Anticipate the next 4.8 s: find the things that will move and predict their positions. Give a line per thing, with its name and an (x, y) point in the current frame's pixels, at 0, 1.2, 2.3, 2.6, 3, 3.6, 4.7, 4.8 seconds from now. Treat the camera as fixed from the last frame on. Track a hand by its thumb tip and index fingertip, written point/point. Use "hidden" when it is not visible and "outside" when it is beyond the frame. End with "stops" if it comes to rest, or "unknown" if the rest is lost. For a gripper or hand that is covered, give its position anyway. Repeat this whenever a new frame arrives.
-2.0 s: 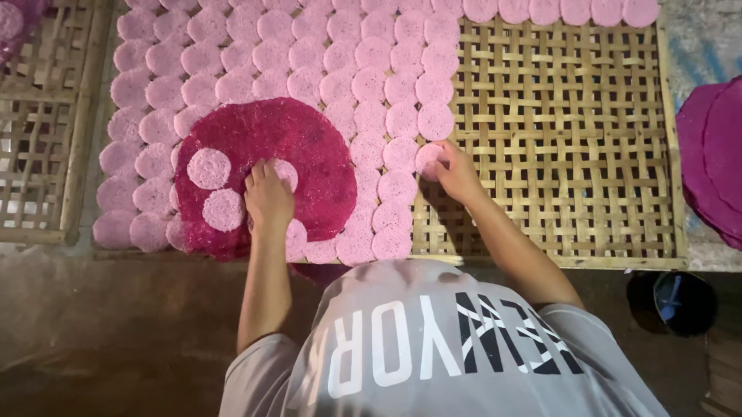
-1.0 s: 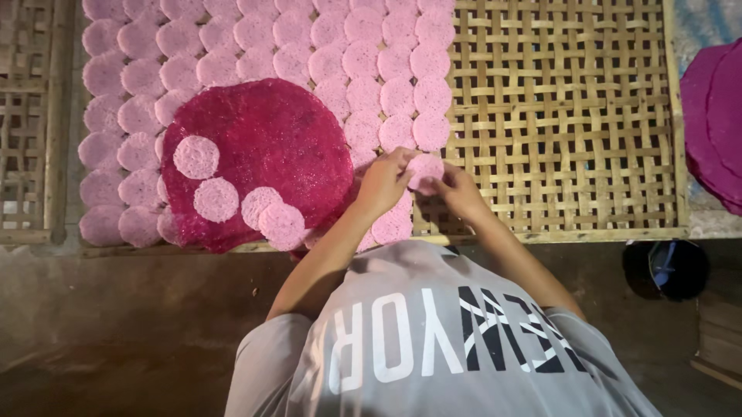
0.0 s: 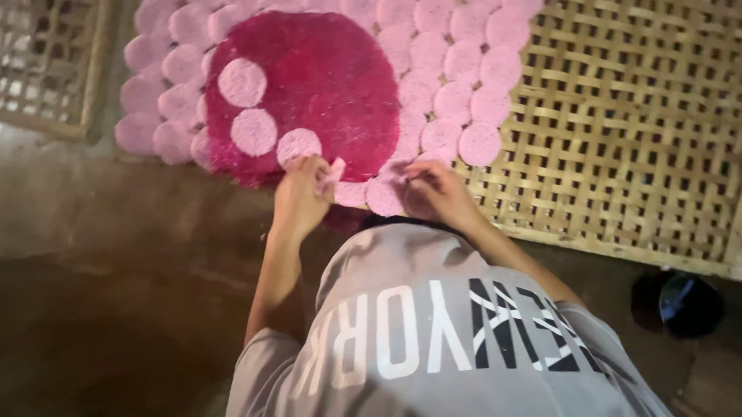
dark red mesh sheet: (304, 97) (304, 97) (319, 114) (324, 117) (465, 74) (579, 112) stops
pink round cracker: (330, 176) (460, 188) (460, 188) (460, 188) (460, 188) hidden hidden hidden
pink round cracker: (299, 149) (361, 182) (480, 216) stops
pink round cracker: (254, 131) (254, 131) (254, 131) (307, 153) (505, 136) (581, 101) (630, 54) (632, 39)
pink round cracker: (242, 83) (242, 83) (242, 83) (299, 105) (517, 92) (696, 41) outside outside
left hand: (336, 183)/(327, 168) (368, 198)/(364, 169) (393, 138)/(363, 102) (415, 145)/(399, 109) (517, 109)/(523, 76) (534, 107)/(528, 85) (572, 71)/(566, 68) (579, 57)/(571, 52)
right hand: (412, 185)/(407, 171) (450, 201)/(435, 194) (512, 215)/(534, 194) (569, 197)/(581, 179) outside (574, 89)/(570, 80) outside outside

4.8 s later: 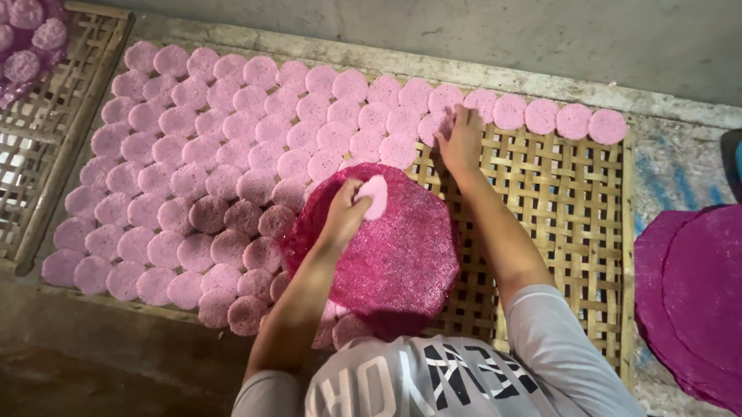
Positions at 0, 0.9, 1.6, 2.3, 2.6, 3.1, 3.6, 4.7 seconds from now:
dark red mesh sheet: (373, 246) (373, 246) (547, 193) hidden hidden hidden hidden hidden
pink round cracker: (372, 198) (428, 155) (392, 150) hidden hidden hidden hidden hidden
pink round cracker: (435, 129) (420, 146) (420, 146) hidden hidden hidden hidden hidden
left hand: (371, 198)/(369, 192) (371, 224)/(368, 206) (343, 241)/(342, 223) (128, 325)/(119, 308) outside outside outside outside
right hand: (437, 134)/(452, 116) (432, 157)/(443, 141) (618, 218)/(626, 222) (318, 253)/(328, 238) outside outside outside outside

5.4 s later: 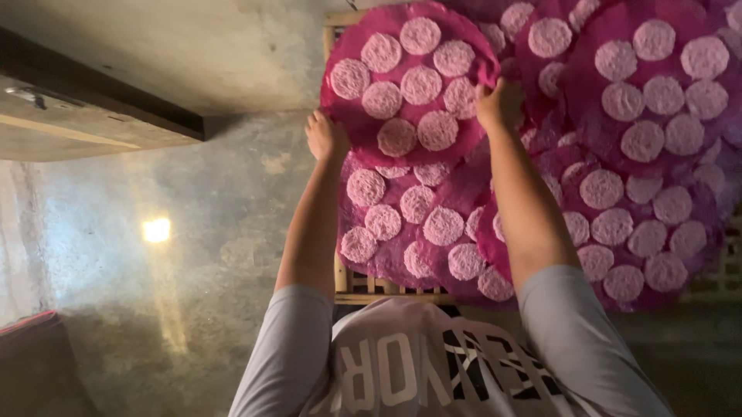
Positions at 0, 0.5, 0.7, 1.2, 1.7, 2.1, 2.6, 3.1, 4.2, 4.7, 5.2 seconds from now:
magenta mesh sheet: (408, 87) (419, 103) (486, 161) (558, 186) (721, 178) outside outside outside outside hidden hidden
pink round cracker: (420, 36) (443, 58) (560, 133) outside outside outside outside hidden hidden hidden hidden
pink round cracker: (349, 79) (361, 106) (428, 147) (505, 173) (678, 150) outside outside outside outside hidden hidden
pink round cracker: (381, 52) (384, 78) (448, 120) (490, 136) (587, 121) outside (612, 2) (639, 1) outside outside outside
pink round cracker: (453, 58) (453, 56) (521, 128) (578, 156) (689, 110) outside outside outside outside outside outside
pink round cracker: (421, 85) (424, 102) (504, 169) (613, 207) outside outside outside outside hidden hidden hidden
pink round cracker: (381, 100) (390, 127) (460, 180) (560, 214) outside outside outside outside outside hidden hidden
pink round cracker: (463, 98) (468, 107) (543, 185) (665, 234) outside outside outside outside hidden hidden hidden
pink round cracker: (397, 138) (403, 167) (464, 224) (568, 260) outside outside outside outside hidden hidden hidden
pink round cracker: (437, 130) (439, 150) (506, 221) (623, 266) outside outside outside outside hidden hidden hidden
left hand: (341, 122)/(322, 112) (334, 135)/(330, 135) (375, 176)/(360, 158) (450, 158)/(432, 140) (576, 135)/(568, 124) outside outside outside outside outside outside
right hand: (477, 83)/(497, 78) (496, 81)/(509, 67) (559, 167)/(558, 166) (620, 201)/(623, 204) outside outside outside outside outside outside outside

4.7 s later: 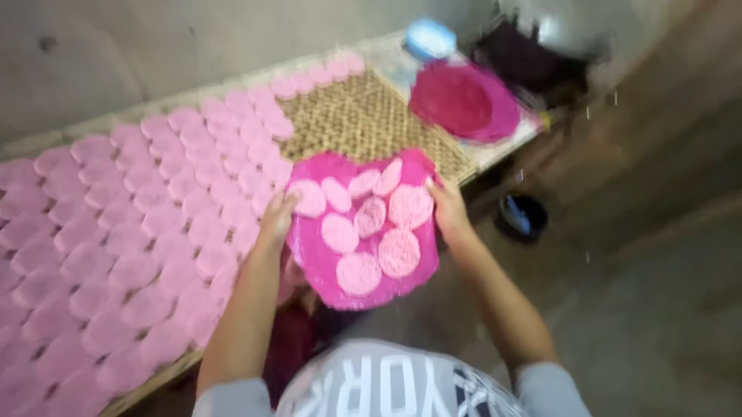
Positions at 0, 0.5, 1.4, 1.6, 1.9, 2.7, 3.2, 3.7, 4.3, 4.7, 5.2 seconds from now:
magenta mesh sheet: (362, 227) (371, 155) (356, 110) stops
magenta mesh sheet: (362, 234) (371, 151) hidden hidden hidden hidden (353, 94) stops
pink round cracker: (364, 183) (361, 87) (291, 56) (282, 61) (280, 24) (294, 6) stops
pink round cracker: (306, 198) (320, 174) (306, 114) (304, 108) (298, 102) (319, 74) (309, 11) stops
pink round cracker: (336, 193) (341, 175) (347, 195) (347, 195) (347, 195) (347, 195) (340, 161) (333, 140) (322, 93) (343, 69) (347, 14)
pink round cracker: (390, 177) (389, 148) (392, 154) (392, 154) (392, 154) (392, 154) (369, 130) (339, 87) (325, 33) stops
pink round cracker: (370, 217) (384, 143) (369, 113) (369, 113) (369, 113) (369, 113) (369, 113) (369, 113) (369, 113) (369, 113) (380, 133)
pink round cracker: (340, 233) (369, 158) (350, 114) stops
pink round cracker: (409, 206) (415, 133) (398, 98) stops
pink round cracker: (358, 273) (399, 172) (379, 134) stops
pink round cracker: (399, 253) (417, 154) (399, 116) stops
left hand: (302, 193)/(306, 187) (319, 192)/(301, 185) (297, 172)/(302, 167) (302, 170)/(302, 165) (301, 156)/(297, 152) (345, 172)/(331, 167) (340, 151)/(332, 150) (329, 149)/(325, 148) (328, 127)/(318, 124) (370, 168)/(364, 161) (376, 177)/(369, 167)
right hand: (429, 185)/(422, 179) (405, 137)/(407, 128) (296, 107)/(294, 103) (288, 119)/(285, 111) (295, 110)/(295, 101) (321, 103)/(318, 90) (376, 144)/(366, 135) (342, 101)/(337, 99) (321, 114)/(322, 124) (342, 99)/(335, 93) (349, 86)/(348, 68)

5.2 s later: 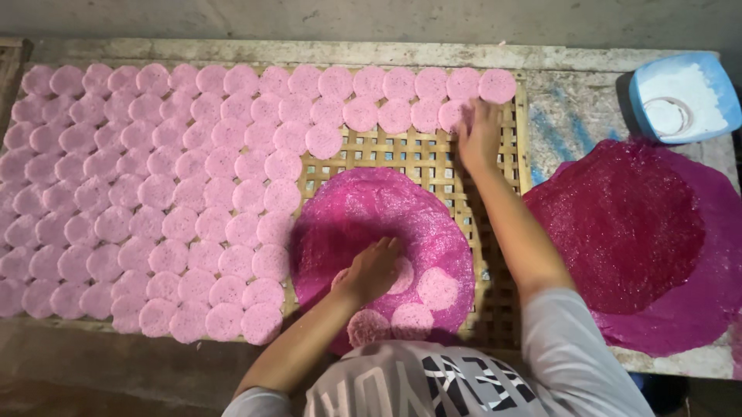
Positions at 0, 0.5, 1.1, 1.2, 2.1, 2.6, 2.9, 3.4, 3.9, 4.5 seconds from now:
pink round cracker: (454, 116) (438, 110) stops
pink round cracker: (397, 275) (413, 258) (482, 101) (480, 102) (491, 116) (491, 116) (464, 117) (474, 117) (469, 112) (462, 105)
pink round cracker: (347, 285) (347, 285) (358, 275) (355, 274) (368, 139) (336, 136) stops
pink round cracker: (437, 288) (437, 288) (437, 288) (437, 288) (437, 288) (437, 288) (437, 288) (437, 288) (398, 303) (447, 258)
pink round cracker: (369, 328) (369, 328) (369, 328) (369, 328) (369, 328) (369, 328) (369, 328) (369, 328) (339, 340) (302, 316)
left hand: (394, 265)/(398, 246) (368, 237)/(374, 229) (350, 275)/(347, 261) (350, 273)/(346, 262) (360, 239)/(360, 232) (372, 227)/(372, 218) (385, 236)/(386, 228) (385, 256)/(386, 245) (364, 319)/(364, 297) (303, 312)/(312, 299)
right hand: (459, 124)/(471, 103) (423, 244)/(414, 233) (490, 103)/(498, 87) (488, 102)/(496, 83) (384, 134)/(380, 129) (446, 116)/(447, 108) (471, 123)/(480, 116) (485, 119)/(498, 104) (403, 320)/(410, 298) (474, 241)/(471, 239)

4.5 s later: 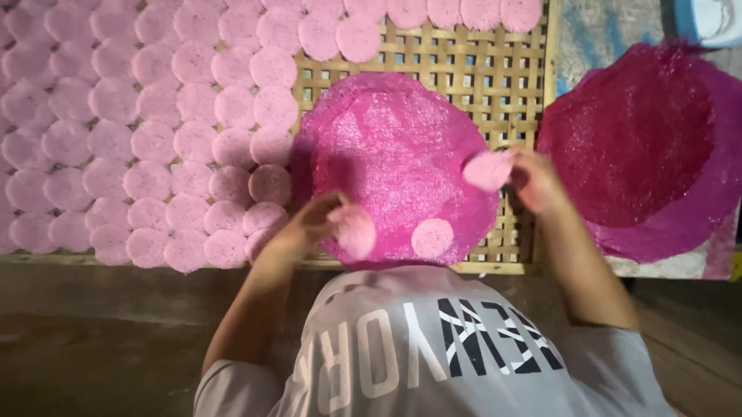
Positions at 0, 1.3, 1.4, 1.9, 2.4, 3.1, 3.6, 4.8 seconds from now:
magenta mesh sheet: (400, 170) (400, 170) (400, 170) (400, 170) (400, 170) (400, 170) (405, 144) (645, 146)
pink round cracker: (488, 169) (375, 21) stops
pink round cracker: (354, 231) (421, 50) (414, 42) (414, 27) (406, 23) stops
pink round cracker: (432, 237) (432, 237) (432, 237) (423, 207) (465, 142) outside (478, 11) (478, 11)
left hand: (347, 229)/(352, 216) (405, 105)/(408, 80) (427, 153)/(437, 128) (418, 210)/(424, 190) (451, 143)/(451, 134) (377, 137)/(366, 108) (360, 136)/(340, 105) (374, 117)/(354, 89)
right hand: (507, 154)/(503, 152) (424, 44)/(420, 38) (421, 37)/(418, 30) (425, 35)/(438, 6) (475, 150)/(472, 135) (468, 5)/outside (479, 87)/(489, 81) (484, 54)/(480, 50)

